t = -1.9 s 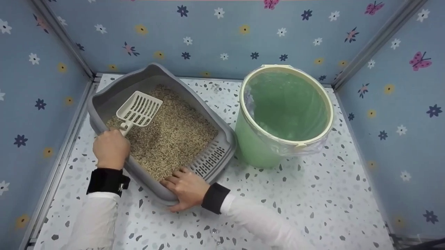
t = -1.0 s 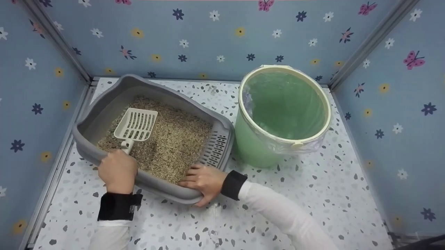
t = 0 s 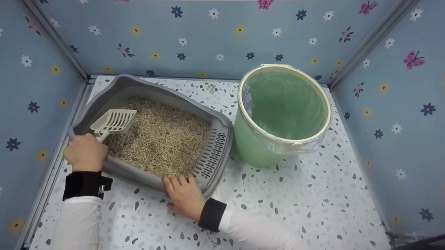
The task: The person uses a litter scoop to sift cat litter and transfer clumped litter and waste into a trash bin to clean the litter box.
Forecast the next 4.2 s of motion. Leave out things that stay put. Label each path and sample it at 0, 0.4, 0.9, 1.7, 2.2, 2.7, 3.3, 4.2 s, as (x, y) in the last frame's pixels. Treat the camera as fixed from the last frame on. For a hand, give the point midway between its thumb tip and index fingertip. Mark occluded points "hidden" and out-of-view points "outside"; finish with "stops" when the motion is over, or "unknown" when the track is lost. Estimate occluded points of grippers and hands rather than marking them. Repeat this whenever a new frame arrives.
white slotted litter scoop: (113, 122) (113, 123) (114, 124) (121, 133) (125, 136) (130, 159) (122, 160) (122, 148)
left hand: (92, 145) (94, 144) (97, 148) (108, 159) (112, 164) (109, 161) (99, 142) (103, 140)
right hand: (161, 186) (162, 180) (170, 180) (187, 178) (192, 176) (192, 175) (192, 176) (270, 144)

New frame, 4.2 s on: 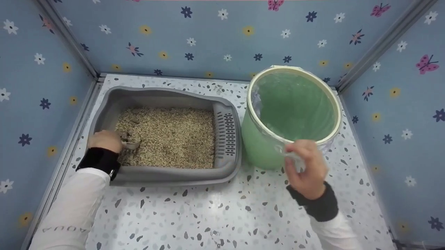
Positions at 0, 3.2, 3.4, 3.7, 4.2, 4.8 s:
white slotted litter scoop: (129, 146) hidden (135, 113) (142, 114) (147, 112) (150, 108)
right hand: (278, 147) (327, 93) (326, 92) (329, 95) (332, 100) (332, 100)

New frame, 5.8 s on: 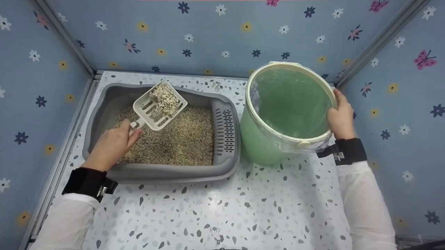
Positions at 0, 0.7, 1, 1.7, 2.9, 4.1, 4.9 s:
white slotted litter scoop: (159, 107) (157, 107) (153, 108) (157, 109) (181, 96) (272, 89) (274, 92)
left hand: (132, 129) (134, 130) (136, 131) (134, 132) (153, 113) (236, 90) (228, 100)

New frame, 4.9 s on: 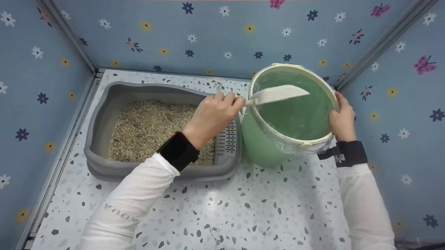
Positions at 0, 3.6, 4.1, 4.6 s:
white slotted litter scoop: (277, 94) hidden (140, 109) (147, 112)

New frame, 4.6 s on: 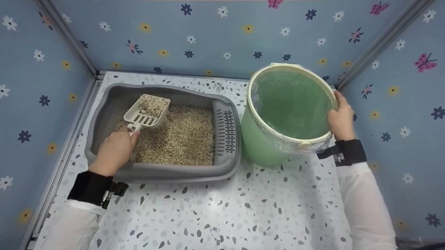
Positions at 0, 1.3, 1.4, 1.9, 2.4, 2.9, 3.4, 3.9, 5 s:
white slotted litter scoop: (146, 113) (158, 109) (159, 110) (165, 114) (165, 116) (171, 120) (169, 119) (178, 120) (235, 85)
left hand: (129, 132) (137, 133) (136, 133) (137, 134) (147, 137) (153, 143) (149, 140) (149, 141) (203, 103)

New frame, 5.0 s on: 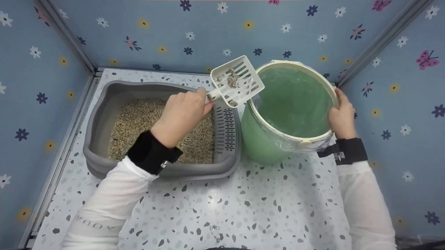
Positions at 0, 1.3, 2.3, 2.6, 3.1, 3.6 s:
white slotted litter scoop: (236, 83) (284, 88) (153, 118) (159, 132) (168, 130) (172, 126)
left hand: (203, 101) (238, 97) (140, 133) (142, 138) (150, 133) (157, 123)

